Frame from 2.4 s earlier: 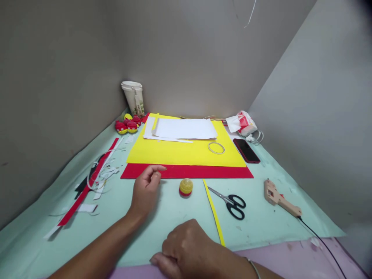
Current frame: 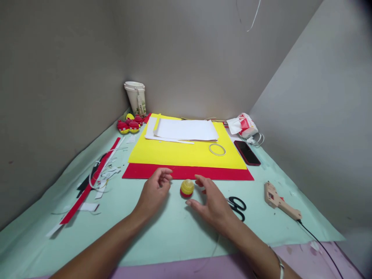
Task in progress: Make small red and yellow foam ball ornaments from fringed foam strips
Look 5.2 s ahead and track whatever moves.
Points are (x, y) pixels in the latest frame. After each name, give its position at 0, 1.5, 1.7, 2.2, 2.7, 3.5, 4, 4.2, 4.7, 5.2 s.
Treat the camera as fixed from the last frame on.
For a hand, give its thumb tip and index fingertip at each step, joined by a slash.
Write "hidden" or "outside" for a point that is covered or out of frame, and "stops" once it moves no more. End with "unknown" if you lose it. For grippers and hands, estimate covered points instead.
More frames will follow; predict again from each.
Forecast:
yellow foam half-ball: (187, 186) (193, 143) (193, 142) (172, 143) (172, 143) (172, 143) (165, 139) (166, 137) hidden hidden
red foam half-ball: (186, 195) (193, 152) (194, 151) (193, 148) (191, 145) (193, 145) stops
right hand: (191, 200)/(195, 177) (192, 151)/(196, 142) (193, 150)/(197, 139) (194, 146)/(187, 137) (195, 147)/(188, 138) (176, 151)/(175, 136) (166, 148)/(169, 136) (170, 144)/(171, 135) (174, 141)/(174, 138) (160, 148)/(160, 143)

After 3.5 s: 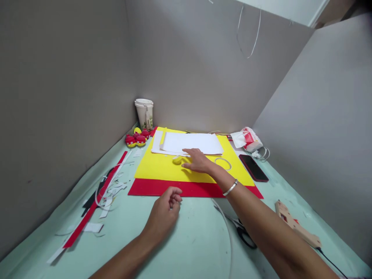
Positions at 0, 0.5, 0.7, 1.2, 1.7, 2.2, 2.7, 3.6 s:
right hand: (183, 165)/(182, 150) (173, 162)/(176, 150) (177, 158)/(178, 149) (181, 156)/(181, 152) (167, 161)/(167, 156) (164, 162)/(165, 157) (170, 161)/(171, 156) (169, 157)/(171, 154)

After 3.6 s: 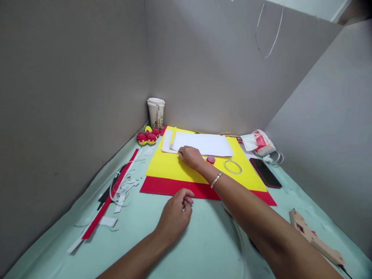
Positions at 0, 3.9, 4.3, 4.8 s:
left hand: (185, 207)/(194, 198) (208, 196)/(202, 196) (208, 194)/(203, 193) (206, 193)/(202, 194)

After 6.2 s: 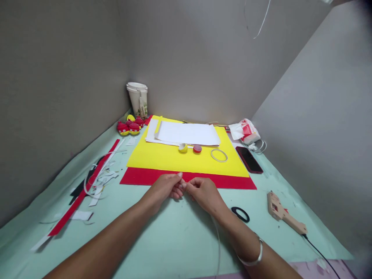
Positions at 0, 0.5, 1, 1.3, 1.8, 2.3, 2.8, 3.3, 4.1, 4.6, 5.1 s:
left hand: (185, 172)/(186, 187) (185, 173)/(184, 184) (184, 172)/(184, 185) (183, 178)/(183, 188) (181, 182)/(180, 185) (181, 183)/(181, 185) (181, 182)/(181, 184) (183, 183)/(184, 184) (184, 185)/(185, 186) (181, 185)/(185, 188) (182, 187)/(186, 189)
right hand: (184, 183)/(187, 194) (184, 185)/(186, 192) (192, 171)/(193, 179) (185, 144)/(188, 151) (189, 187)/(191, 192) (188, 187)/(187, 190) (191, 180)/(192, 184) (190, 189)/(189, 190) (195, 189)/(190, 189) (198, 189)/(188, 190) (199, 188)/(189, 190)

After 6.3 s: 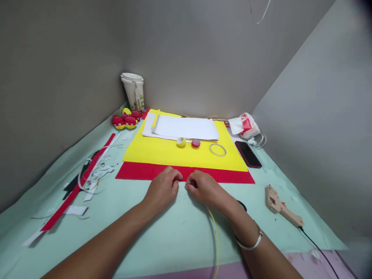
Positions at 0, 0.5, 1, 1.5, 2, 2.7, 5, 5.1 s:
right hand: (190, 185)/(190, 189) (191, 184)/(190, 187) (192, 186)/(189, 186) (192, 187)/(189, 190) (191, 186)/(190, 190) (185, 185)/(183, 185) (184, 129)/(187, 127) (183, 130)/(186, 129)

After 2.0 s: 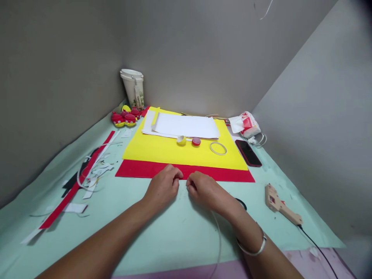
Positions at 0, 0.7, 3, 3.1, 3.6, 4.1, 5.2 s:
right hand: (191, 184)/(190, 188) (186, 184)/(184, 183) (184, 127)/(187, 125) (183, 128)/(186, 127) (175, 134)/(176, 132) (171, 142)/(171, 136) (180, 128)/(182, 128)

